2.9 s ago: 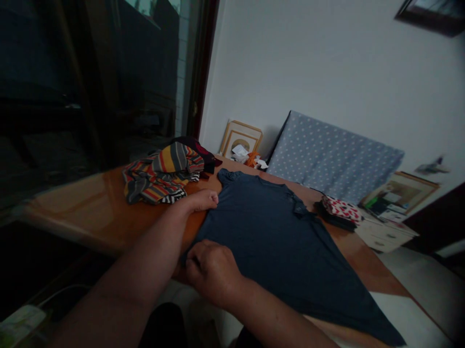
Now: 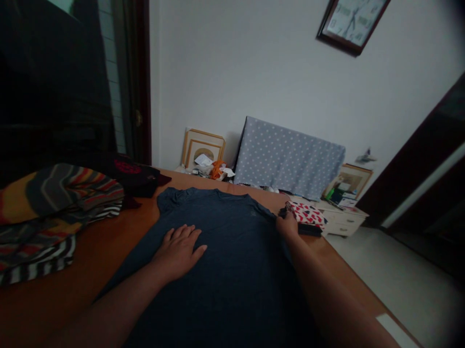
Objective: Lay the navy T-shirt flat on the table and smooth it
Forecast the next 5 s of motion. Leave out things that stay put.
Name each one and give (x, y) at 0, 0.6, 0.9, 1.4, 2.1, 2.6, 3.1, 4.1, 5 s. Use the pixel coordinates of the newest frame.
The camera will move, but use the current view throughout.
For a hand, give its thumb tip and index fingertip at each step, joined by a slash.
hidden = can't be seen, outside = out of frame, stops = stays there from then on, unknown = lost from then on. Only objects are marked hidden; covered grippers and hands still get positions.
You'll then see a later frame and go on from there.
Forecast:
navy T-shirt: hidden (214, 253) (215, 252) (217, 253) (217, 260) (217, 260) (217, 260) (219, 267) (220, 270)

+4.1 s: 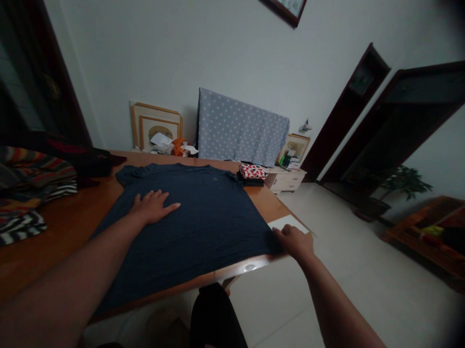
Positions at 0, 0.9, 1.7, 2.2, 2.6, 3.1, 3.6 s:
navy T-shirt: (185, 215) (185, 214) (184, 220) (184, 220) (184, 220) (184, 220) (176, 223)
left hand: (177, 205)/(168, 194) (178, 205)/(169, 195) (178, 206)/(168, 195) (174, 201)/(166, 192) (142, 181)/(154, 186) (99, 183)/(121, 192) (86, 256)/(92, 245)
right hand: (275, 229)/(282, 237) (279, 237)/(283, 240) (247, 251)/(249, 258) (178, 281)/(172, 282) (153, 307)/(140, 296) (153, 313)/(139, 297) (154, 264)/(146, 254)

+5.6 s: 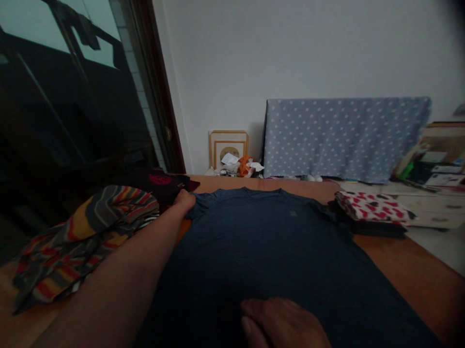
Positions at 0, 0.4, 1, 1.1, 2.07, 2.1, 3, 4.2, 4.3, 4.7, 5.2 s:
navy T-shirt: (260, 256) (260, 259) (261, 262) (262, 263) (241, 320) (241, 320) (241, 320) (252, 264) (251, 265) (250, 270) (252, 266)
left hand: (197, 197)/(193, 197) (200, 193)/(198, 188) (211, 196)/(211, 197) (214, 203)/(213, 204) (207, 252)/(205, 254) (208, 258)/(206, 259) (211, 268)/(209, 265) stops

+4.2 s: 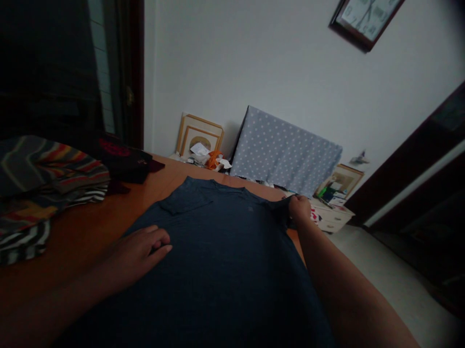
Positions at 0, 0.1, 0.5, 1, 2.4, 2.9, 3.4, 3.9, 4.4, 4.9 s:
navy T-shirt: (211, 247) (210, 248) (212, 251) (211, 250) (210, 253) (211, 255) (211, 273) stops
left hand: (171, 247)/(167, 249) (170, 247)/(167, 249) (171, 247)/(167, 249) (171, 248)/(167, 248) (170, 247)/(166, 249) (171, 247)/(167, 248) (170, 248)/(167, 248) (169, 249)/(167, 248) (169, 245)/(167, 246) (157, 241)/(155, 245)
right hand: (294, 198)/(292, 200) (294, 197)/(293, 198) (289, 197)/(285, 201) (286, 235)/(284, 233) (267, 207)/(265, 210) (283, 229)/(287, 234) (282, 234)/(284, 234) (259, 254)/(259, 256) outside outside

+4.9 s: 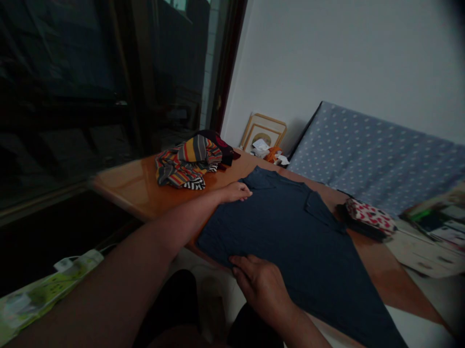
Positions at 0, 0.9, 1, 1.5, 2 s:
left hand: (252, 194)/(248, 197) (205, 236)/(212, 216) (205, 235)/(212, 217) (204, 232)/(211, 219) (233, 194)/(231, 194)
right hand: (238, 273)/(229, 262) (256, 290)/(248, 282) (271, 294)/(264, 288) (374, 333)/(366, 330) (384, 272)/(372, 271)

